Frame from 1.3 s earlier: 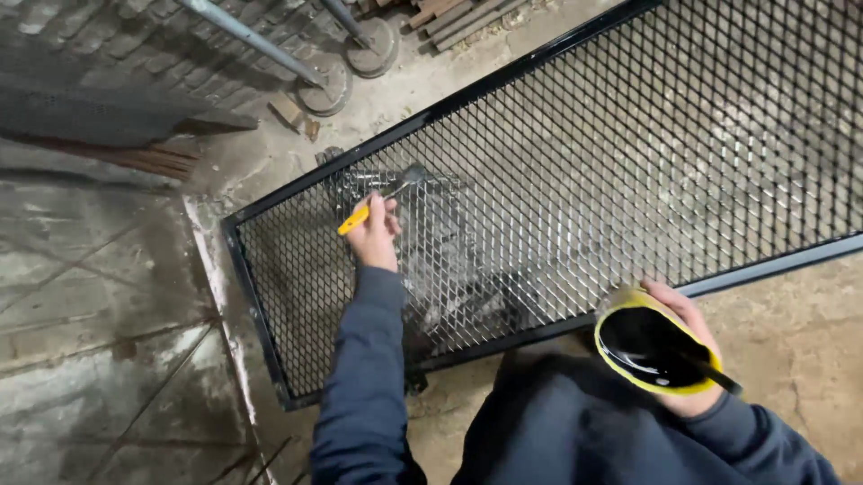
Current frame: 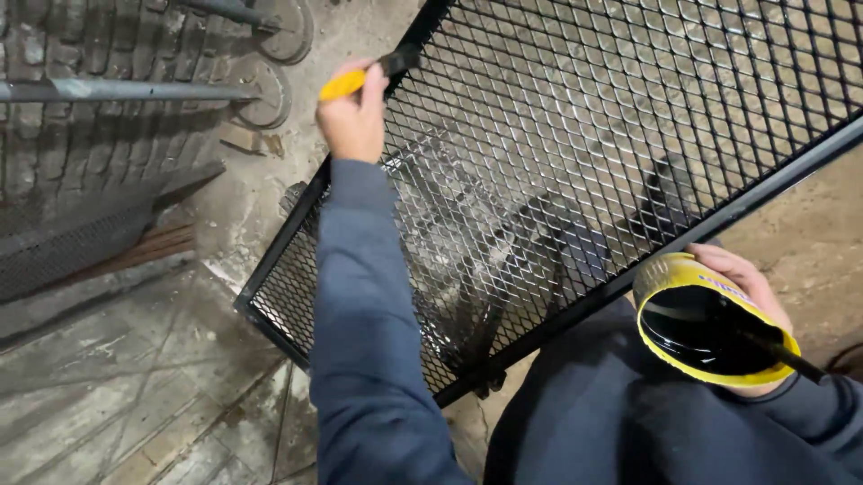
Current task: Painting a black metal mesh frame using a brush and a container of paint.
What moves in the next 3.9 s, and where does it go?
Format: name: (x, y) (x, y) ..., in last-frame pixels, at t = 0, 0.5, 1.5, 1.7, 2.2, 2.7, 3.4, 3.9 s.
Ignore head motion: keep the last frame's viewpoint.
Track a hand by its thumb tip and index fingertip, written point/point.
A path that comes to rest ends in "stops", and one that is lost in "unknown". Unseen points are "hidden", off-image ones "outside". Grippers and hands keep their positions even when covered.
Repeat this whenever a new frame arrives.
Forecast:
yellow-handled paintbrush: (369, 75) (285, 227) (338, 173) (379, 107) (313, 201) (335, 255) (429, 294) (433, 324)
yellow container of black paint: (708, 323) (697, 316) (705, 298) (712, 300) (705, 296) (686, 259) (629, 250) (599, 244)
dark stirring stick: (779, 354) (774, 339) (784, 316) (792, 319) (783, 310) (764, 266) (690, 242) (651, 227)
left hand: (374, 71)/(370, 59) (286, 218)/(281, 217) (334, 167)/(330, 164) (384, 97)/(377, 91) (308, 202)/(306, 198) (333, 253)/(333, 243) (418, 312)/(425, 295) (421, 342)/(427, 324)
right hand: (711, 299)/(703, 258) (699, 289)/(687, 252) (703, 276)/(690, 239) (702, 285)/(692, 239) (671, 325)/(690, 234) (662, 284)/(675, 193) (629, 295)/(611, 223) (603, 292)/(575, 217)

